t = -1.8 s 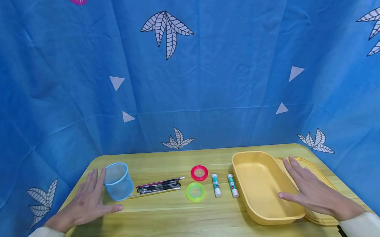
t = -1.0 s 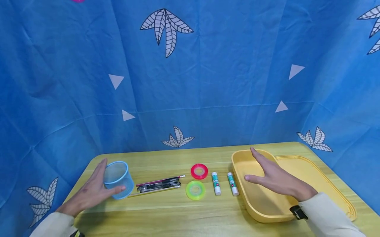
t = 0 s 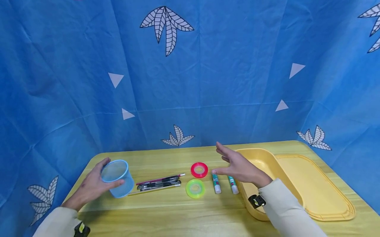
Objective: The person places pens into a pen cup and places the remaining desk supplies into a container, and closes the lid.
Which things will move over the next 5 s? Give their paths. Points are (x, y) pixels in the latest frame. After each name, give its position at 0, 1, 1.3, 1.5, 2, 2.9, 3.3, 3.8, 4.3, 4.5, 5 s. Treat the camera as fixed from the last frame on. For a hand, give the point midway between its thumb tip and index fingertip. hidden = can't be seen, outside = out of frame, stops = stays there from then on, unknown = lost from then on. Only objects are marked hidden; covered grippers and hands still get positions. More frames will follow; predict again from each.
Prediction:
red pencil: (160, 180) (160, 180) (160, 180) (160, 180) (160, 180) (160, 177) (161, 176) (163, 170) (164, 164) (164, 161) (159, 154)
right hand: (215, 155) (195, 156) (192, 159) (190, 159) (188, 163) (183, 171) (183, 173) (183, 167) (185, 152) (185, 149) (183, 142)

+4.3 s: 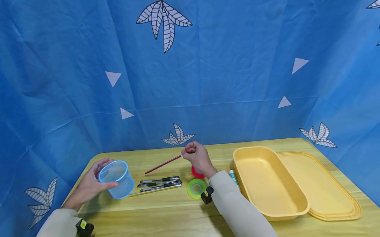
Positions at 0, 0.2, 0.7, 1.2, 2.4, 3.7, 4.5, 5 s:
red pencil: (164, 164) (164, 161) (158, 155) (148, 151) (129, 164) (122, 173) stops
right hand: (185, 152) (185, 149) (183, 141) (173, 136) (149, 145) (163, 154) (176, 158) (178, 166)

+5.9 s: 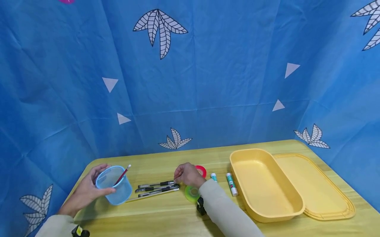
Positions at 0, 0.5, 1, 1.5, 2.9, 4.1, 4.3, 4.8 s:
black gel pen: (158, 184) (158, 184) (158, 186) (160, 183) (159, 165) (145, 154) (141, 154) (134, 156)
right hand: (176, 179) (176, 181) (175, 182) (177, 177) (175, 152) (161, 139) (158, 138) (149, 140)

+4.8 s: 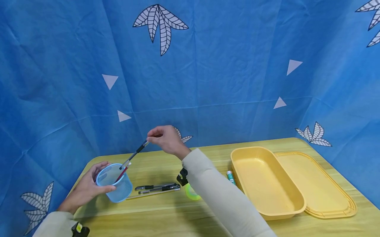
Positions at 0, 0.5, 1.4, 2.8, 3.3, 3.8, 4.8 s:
black gel pen: (135, 154) (131, 160) (121, 173) stops
right hand: (149, 138) (145, 143) (137, 153) (166, 157) (174, 163) (176, 172) (175, 181)

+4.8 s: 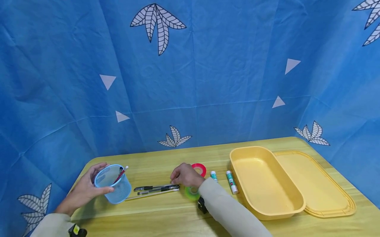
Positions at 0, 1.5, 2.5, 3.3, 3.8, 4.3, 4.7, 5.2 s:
black gel pen: (154, 187) (154, 178) (146, 160) (135, 155) (130, 159) (124, 166) (117, 175) (117, 175)
right hand: (174, 182) (169, 164) (162, 145) (152, 139) (143, 144) (135, 154) (138, 157) (153, 156)

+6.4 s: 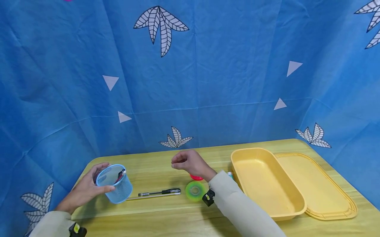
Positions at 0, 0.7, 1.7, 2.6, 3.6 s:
black gel pen: (159, 193) (159, 193) (159, 193) (159, 195) (156, 169)
yellow pencil: (153, 197) (153, 197) (153, 197) (152, 210) hidden
right hand: (173, 164) (175, 176) (178, 188) (177, 192) (171, 159)

